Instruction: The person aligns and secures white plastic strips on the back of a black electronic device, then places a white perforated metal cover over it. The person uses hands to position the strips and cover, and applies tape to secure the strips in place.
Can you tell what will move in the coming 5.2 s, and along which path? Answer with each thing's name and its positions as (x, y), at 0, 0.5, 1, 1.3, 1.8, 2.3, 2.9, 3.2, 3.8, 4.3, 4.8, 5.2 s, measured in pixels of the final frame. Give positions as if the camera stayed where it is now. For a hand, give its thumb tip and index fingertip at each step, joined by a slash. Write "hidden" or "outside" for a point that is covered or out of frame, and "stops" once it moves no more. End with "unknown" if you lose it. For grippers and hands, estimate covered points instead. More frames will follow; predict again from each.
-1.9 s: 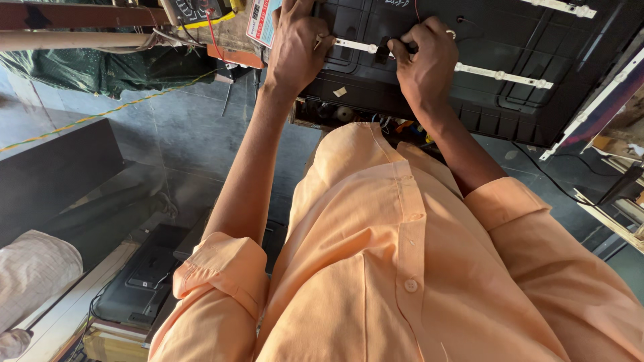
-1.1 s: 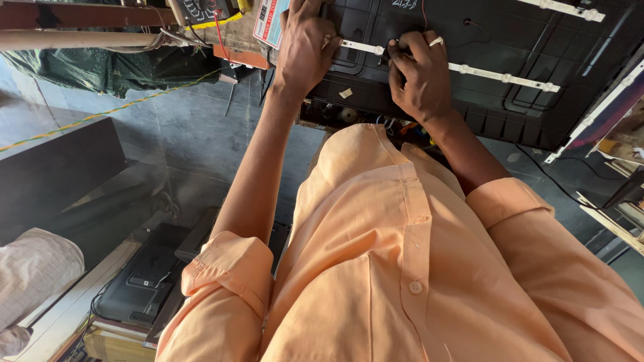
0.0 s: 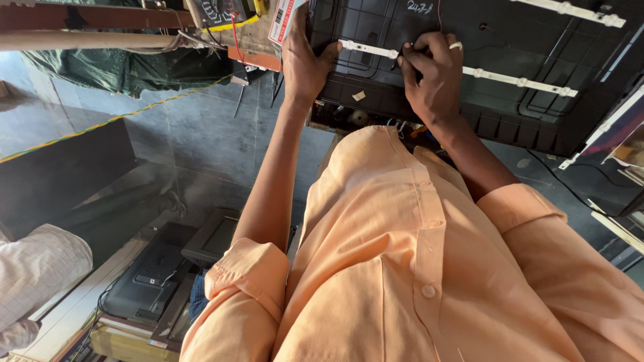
white perforated reflector sheet: hidden hidden hidden hidden outside outside outside outside (508, 58) (501, 46) stops
left hand: (342, 45)/(306, 3) (341, 46)/(305, 3) (343, 34)/outside (341, 34)/(312, 6) (344, 42)/(310, 16) (346, 36)/outside outside outside outside/(320, 1) outside outside (341, 23)/outside
right hand: (403, 58)/(406, 55) (398, 65)/(410, 53) (398, 70)/(410, 46) (409, 73)/(409, 53) (417, 80)/(405, 64) (523, 33)/(515, 39) outside outside outside outside outside/(637, 95) (639, 91)/(636, 99)

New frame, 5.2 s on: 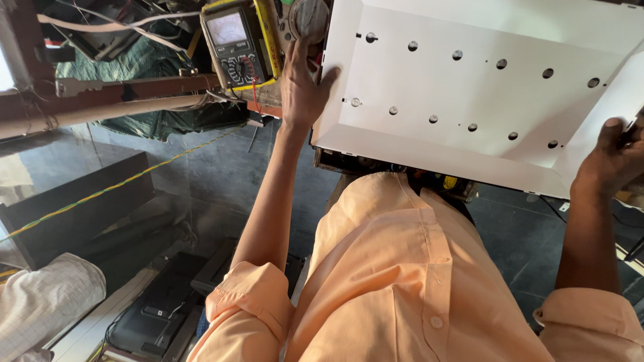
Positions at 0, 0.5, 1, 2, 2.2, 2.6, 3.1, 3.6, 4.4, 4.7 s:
white perforated reflector sheet: (477, 88) (480, 83) (480, 84) (478, 85) (478, 85) (471, 95) (434, 106) (442, 92) (455, 82) (457, 81)
left hand: (338, 71)/(317, 39) (345, 80)/(318, 45) (344, 71)/(332, 49) (353, 99)/(322, 54) (348, 109)/(325, 63) (343, 136)/(319, 79) (331, 124)/(297, 87) (323, 124)/(289, 90) (320, 102)/(310, 81) (324, 101)/(317, 82)
right hand: (609, 130)/(608, 137) (598, 120)/(627, 108) (593, 123)/(616, 116) (609, 130)/(611, 131) (609, 133)/(614, 129) (588, 129)/(595, 119) (354, 138)/(355, 127) (334, 133)/(338, 126) (576, 159)/(592, 147) (572, 153)/(587, 147)

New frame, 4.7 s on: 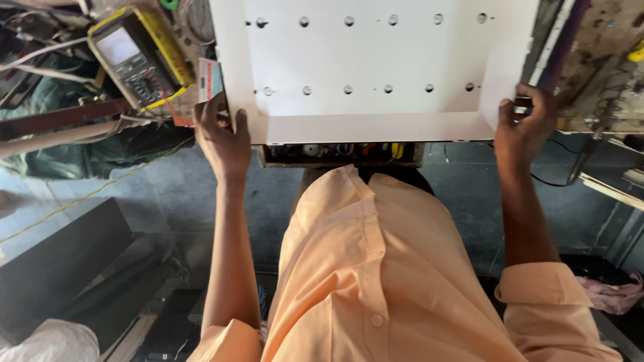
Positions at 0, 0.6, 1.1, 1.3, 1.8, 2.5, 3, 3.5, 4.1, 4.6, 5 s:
white perforated reflector sheet: (372, 58) (371, 60) (377, 61) (373, 65) (376, 63) (384, 54) (383, 50) (376, 52) (367, 62) (357, 75) (385, 51)
left hand: (239, 114)/(225, 96) (239, 103)/(231, 103) (242, 102)/(237, 106) (240, 102)/(236, 103) (247, 104)/(241, 107) (251, 122)/(239, 132) (242, 113)/(238, 130) (246, 119)/(236, 129) (249, 114)/(226, 94) (249, 71)/(234, 69) (240, 74)/(236, 70)
right hand: (506, 103)/(517, 93) (504, 100)/(515, 88) (514, 89)/(520, 83) (506, 88)/(511, 83) (523, 87)/(523, 78) (524, 79)/(528, 69) (534, 72)/(530, 59) (488, 58)/(494, 45) (288, 110)/(271, 92) (295, 134)/(291, 96) (362, 40)/(396, 48)

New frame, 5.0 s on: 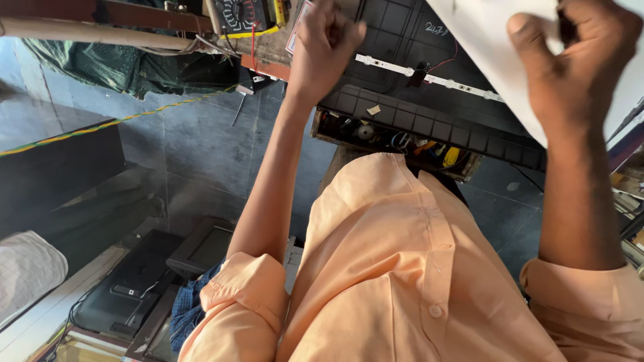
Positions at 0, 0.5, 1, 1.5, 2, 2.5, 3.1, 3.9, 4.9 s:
white perforated reflector sheet: (533, 50) outside outside outside outside outside outside (591, 60) (496, 54)
small black tape scrap: hidden outside outside outside (639, 5) (369, 108) (286, 140) hidden hidden
left hand: (361, 26)/(358, 20) (391, 41)/(397, 18) outside outside outside (516, 31)/(487, 61) (284, 126)/(280, 140) outside (425, 19)/outside
right hand: (518, 30)/(543, 51) outside outside outside (638, 21)/outside outside outside (484, 138)/(498, 111) (583, 100)/(617, 93)

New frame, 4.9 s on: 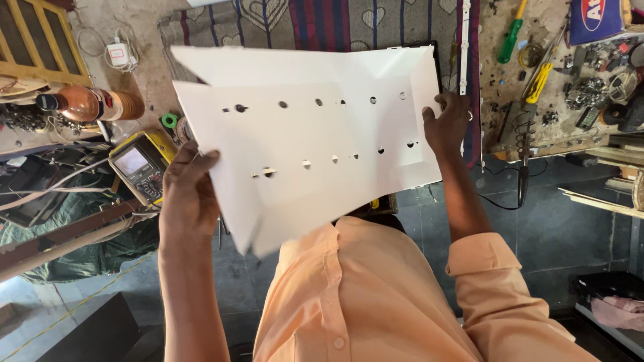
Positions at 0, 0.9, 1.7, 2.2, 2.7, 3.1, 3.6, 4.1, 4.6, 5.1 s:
white perforated reflector sheet: (317, 131) (324, 136) (333, 96) hidden hidden hidden hidden hidden hidden hidden
left hand: (216, 160)/(213, 139) (233, 180)/(233, 171) (181, 126)/(174, 105) unknown
right hand: (426, 112)/(441, 98) (434, 99)/(444, 100) (475, 50)/(473, 54) (459, 74)/(464, 67) (431, 109)/(434, 97) (412, 140)/(410, 130) (411, 141)/(408, 132) (408, 138)/(409, 134) (415, 142)/(411, 136) (415, 142)/(411, 137)

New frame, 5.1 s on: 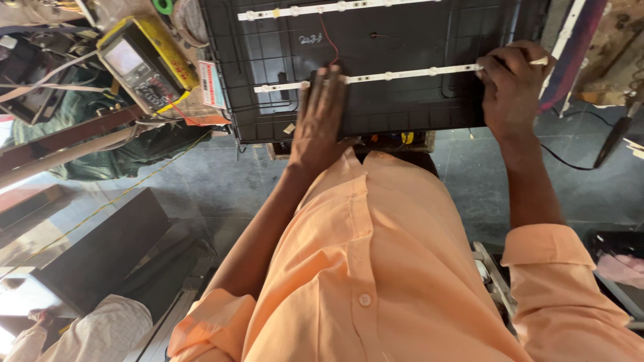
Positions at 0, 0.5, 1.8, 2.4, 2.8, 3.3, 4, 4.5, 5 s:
roll of black tape: (191, 20) (191, 20) (191, 20) (191, 20) (191, 20) (195, 18) (157, 74) (239, 130) (262, 174)
left hand: (354, 141)/(343, 78) (328, 123)/(332, 80) (332, 126)/(334, 80) (342, 136)/(337, 80) (238, 137)/(219, 126) (213, 46)/(199, 28) (158, 97)/(158, 87) (249, 176)/(245, 163) (309, 202)/(283, 207)
right hand: (487, 80)/(483, 73) (487, 77)/(481, 71) (490, 72)/(480, 65) (502, 71)/(502, 62) (444, 126)/(447, 120) (365, 168)/(366, 157) (303, 161)/(296, 145) (262, 137)/(258, 113) (382, 184)/(391, 174)

